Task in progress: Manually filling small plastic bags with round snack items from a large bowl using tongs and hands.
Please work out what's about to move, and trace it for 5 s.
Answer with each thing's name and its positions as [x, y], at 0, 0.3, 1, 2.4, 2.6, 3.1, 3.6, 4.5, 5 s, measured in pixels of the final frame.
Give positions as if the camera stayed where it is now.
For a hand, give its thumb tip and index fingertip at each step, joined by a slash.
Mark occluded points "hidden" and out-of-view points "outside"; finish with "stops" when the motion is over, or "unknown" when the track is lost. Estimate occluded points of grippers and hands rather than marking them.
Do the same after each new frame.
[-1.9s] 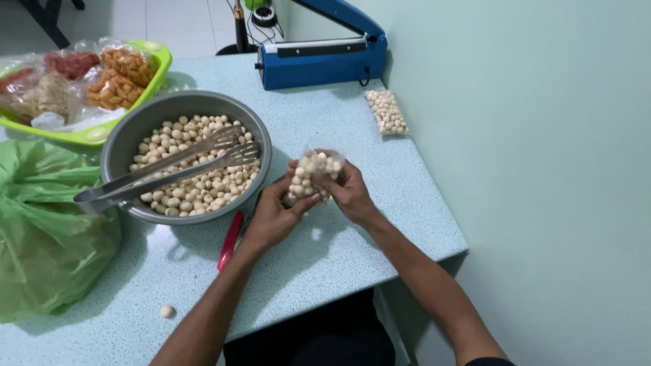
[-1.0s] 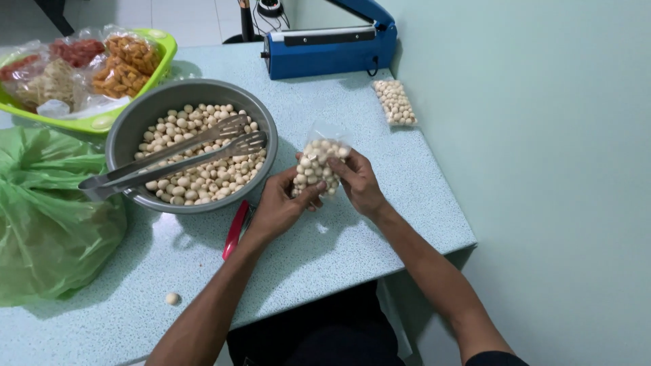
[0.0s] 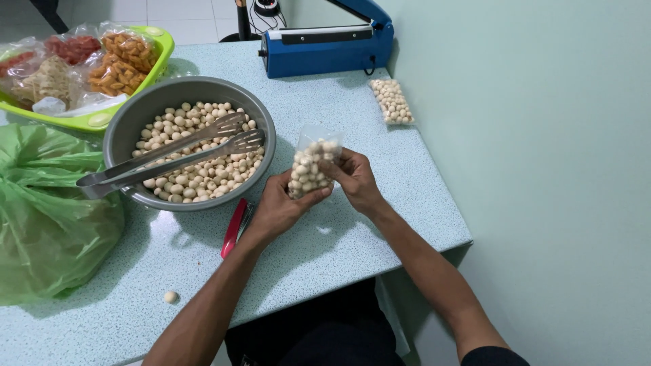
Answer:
small clear plastic bag of round snacks: [314, 165] [313, 167] [314, 170] [318, 176] [320, 171] [329, 176] [328, 172] [330, 178] [327, 172]
left hand: [326, 193]/[319, 184] [321, 193]/[318, 175] [328, 190]/[322, 192] [328, 191]/[315, 200] [328, 190]/[321, 189] [333, 204]/[327, 203] [337, 197]/[323, 185] [331, 201]/[325, 190] [331, 196]/[324, 178]
right hand: [321, 164]/[315, 156] [322, 163]/[316, 158] [322, 163]/[316, 152] [331, 152]/[318, 155] [340, 146]/[325, 155] [332, 145]/[318, 152] [341, 139]/[320, 141] [349, 144]/[324, 139] [317, 165]/[308, 153]

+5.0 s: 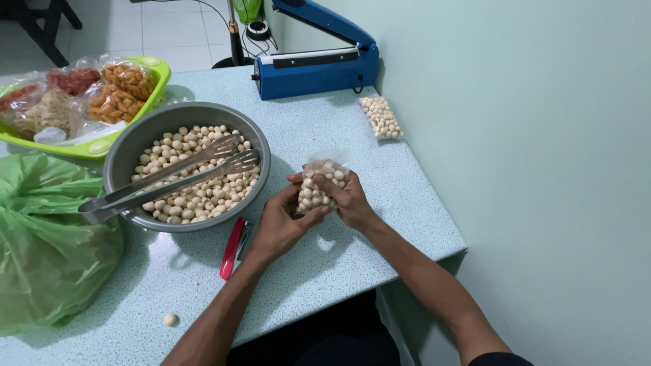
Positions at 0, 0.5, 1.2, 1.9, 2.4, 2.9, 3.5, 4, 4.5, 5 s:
small clear plastic bag of round snacks: [320, 185] [320, 186] [317, 191] [319, 189] [321, 190] [324, 186] [322, 182] [333, 183] [325, 200] [313, 209]
left hand: [326, 208]/[318, 191] [329, 208]/[318, 197] [322, 203]/[318, 208] [329, 208]/[321, 204] [324, 205]/[315, 220] [323, 207]/[316, 203] [316, 207]/[320, 201] [329, 210]/[298, 166] [321, 202]/[313, 187] [324, 208]/[322, 202]
right hand: [311, 178]/[302, 168] [329, 164]/[305, 163] [331, 169]/[315, 173] [315, 182]/[297, 174] [325, 167]/[301, 169] [333, 159]/[306, 160] [351, 158]/[303, 158] [322, 199]/[319, 179] [312, 228]/[304, 214] [303, 241]/[285, 211]

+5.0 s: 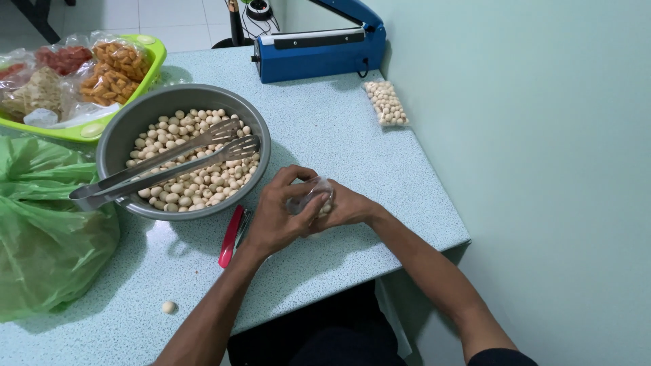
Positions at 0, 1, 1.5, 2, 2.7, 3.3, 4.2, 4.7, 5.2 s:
small clear plastic bag of round snacks: [314, 199] [312, 208] [331, 193] [331, 194] [328, 197] [327, 200] [336, 199] stops
metal serving tongs: [165, 166] [165, 166] [165, 166] [165, 166] [165, 166] [165, 166] [171, 165] [140, 155] [242, 172]
left hand: [325, 199]/[324, 192] [309, 183]/[314, 180] [314, 193]/[317, 186] [310, 184]/[316, 180] [314, 188]/[318, 186] [313, 190]/[316, 189] [215, 167]/[177, 135] [195, 155]/[175, 129] [301, 188]/[296, 162]
right hand: [304, 232]/[285, 201] [308, 237]/[290, 202] [321, 230]/[316, 212] [328, 230]/[314, 208] [328, 235]/[309, 208] [328, 231]/[308, 209] [333, 226]/[317, 213] [340, 233]/[315, 206] [338, 229]/[314, 200]

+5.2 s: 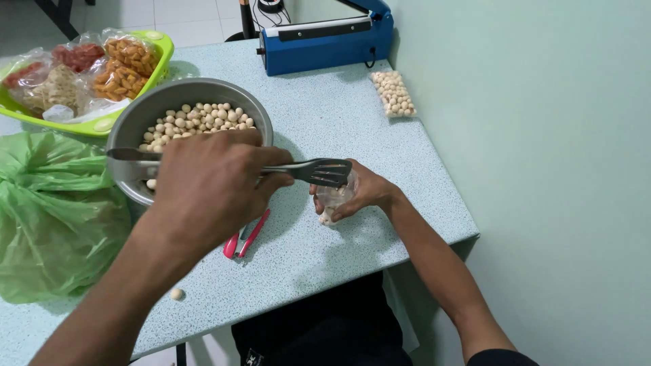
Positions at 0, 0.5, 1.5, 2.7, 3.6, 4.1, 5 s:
small clear plastic bag of round snacks: [335, 195] [338, 190] hidden hidden [318, 180] hidden hidden
metal serving tongs: [230, 165] [259, 149] [321, 131] [334, 126] [340, 132] [337, 140] [322, 148]
left hand: [292, 181]/[289, 155] [298, 146]/[276, 177] [310, 148]/[305, 143] [320, 133]/[308, 131] [340, 134]/[329, 131] [345, 149]/[333, 147] [374, 159]/[361, 157]
right hand: [334, 222]/[311, 193] [330, 217]/[312, 190] [327, 217]/[311, 173] [360, 241]/[346, 201] [360, 252]/[345, 210] [356, 264]/[341, 221] [362, 276]/[347, 230]

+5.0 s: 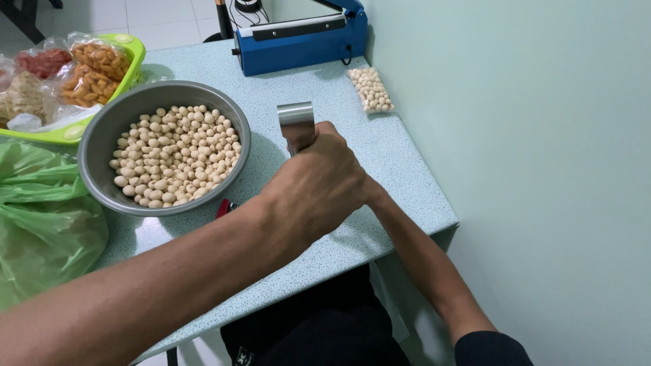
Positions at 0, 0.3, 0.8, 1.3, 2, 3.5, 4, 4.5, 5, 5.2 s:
small clear plastic bag of round snacks: hidden hidden hidden [318, 189] [311, 184] [298, 179] [297, 183] [296, 185] stops
metal serving tongs: [305, 153] [300, 151] [290, 136] [195, 124] [144, 124] [132, 155] [131, 162] [131, 164] [152, 157] [154, 154]
left hand: [359, 161]/[346, 160] [366, 169]/[352, 168] [330, 168]/[311, 171] [265, 149]/[229, 147] [206, 118]/[174, 104] [187, 145]/[160, 166] [179, 156]/[164, 161] [180, 162]/[165, 168] [212, 161]/[182, 170] [212, 156]/[189, 164]
right hand: [352, 278]/[335, 233] [334, 242]/[315, 193] [326, 229]/[308, 179] [302, 205]/[300, 179] [293, 198]/[292, 174] [280, 193]/[276, 168] [278, 202]/[274, 175] stops

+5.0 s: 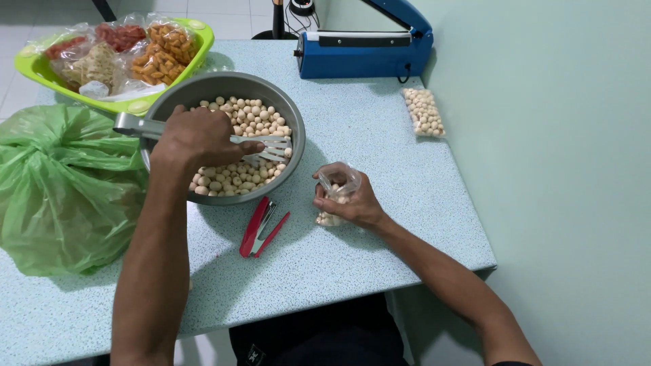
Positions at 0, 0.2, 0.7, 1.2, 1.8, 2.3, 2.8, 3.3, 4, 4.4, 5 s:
small clear plastic bag of round snacks: [335, 195] [336, 195] [326, 188] [322, 194] [321, 196] [321, 200] [322, 201] [324, 197] [330, 189] [319, 196] [317, 198]
metal serving tongs: [203, 138] [206, 135] [190, 128] [192, 127] [209, 132] [233, 141] [235, 140] [219, 131] [175, 127] [199, 138] [192, 132]
left hand: [259, 152]/[227, 155] [261, 148]/[235, 151] [249, 136]/[225, 136] [250, 133]/[228, 132] [270, 140]/[247, 138] [293, 155]/[272, 148] [304, 159]/[275, 150] [290, 141]/[258, 126] [242, 143]/[208, 145] [260, 148]/[236, 149] [247, 138]/[229, 138]
right hand: [314, 205]/[314, 180] [316, 203]/[317, 180] [309, 196]/[309, 176] [304, 198]/[304, 179] [303, 205]/[304, 188] [303, 208]/[300, 173] [305, 208]/[306, 169] [304, 203]/[307, 181] [311, 195]/[312, 173] [301, 206]/[300, 181] [298, 202]/[299, 177]

